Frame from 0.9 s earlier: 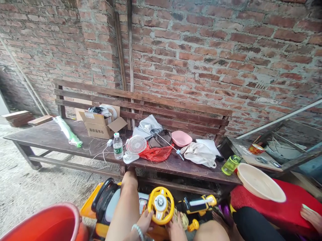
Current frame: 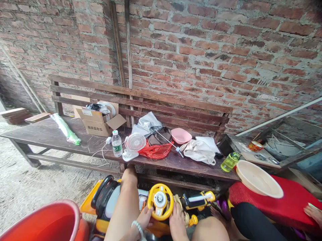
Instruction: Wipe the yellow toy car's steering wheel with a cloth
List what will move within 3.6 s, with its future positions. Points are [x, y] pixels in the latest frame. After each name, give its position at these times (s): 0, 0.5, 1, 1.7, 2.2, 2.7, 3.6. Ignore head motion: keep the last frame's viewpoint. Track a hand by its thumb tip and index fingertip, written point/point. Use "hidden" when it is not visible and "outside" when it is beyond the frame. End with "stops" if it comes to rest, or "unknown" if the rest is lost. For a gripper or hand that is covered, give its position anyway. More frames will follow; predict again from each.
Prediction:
pale yellow cloth: [182, 210] [167, 228] [178, 197] [185, 191] [195, 193] [181, 191] [183, 195]
right hand: [176, 216]/[170, 204] [176, 229]/[170, 226] [182, 199]/[179, 196] [190, 189]/[189, 190] [197, 190]/[195, 187] [187, 189]/[186, 192] [190, 196]/[187, 193]

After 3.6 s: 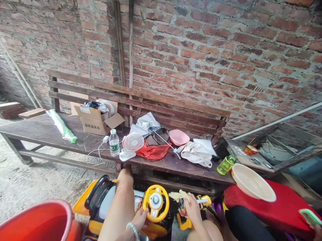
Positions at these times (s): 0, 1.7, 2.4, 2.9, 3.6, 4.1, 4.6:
pale yellow cloth: [180, 197] [185, 198] [193, 203] [200, 206] [197, 192] [200, 199] [180, 197]
right hand: [186, 198]/[184, 195] [191, 197]/[190, 200] unknown

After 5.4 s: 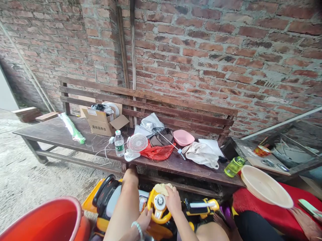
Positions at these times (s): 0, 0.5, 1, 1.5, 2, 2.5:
pale yellow cloth: [162, 189] [167, 206] [168, 193] [174, 206] [168, 193] [155, 208]
right hand: [169, 194]/[166, 185] [169, 217]/[167, 206] [179, 200]/[176, 196] [175, 205]/[174, 205] [167, 202]/[166, 197] [155, 224]/[152, 217]

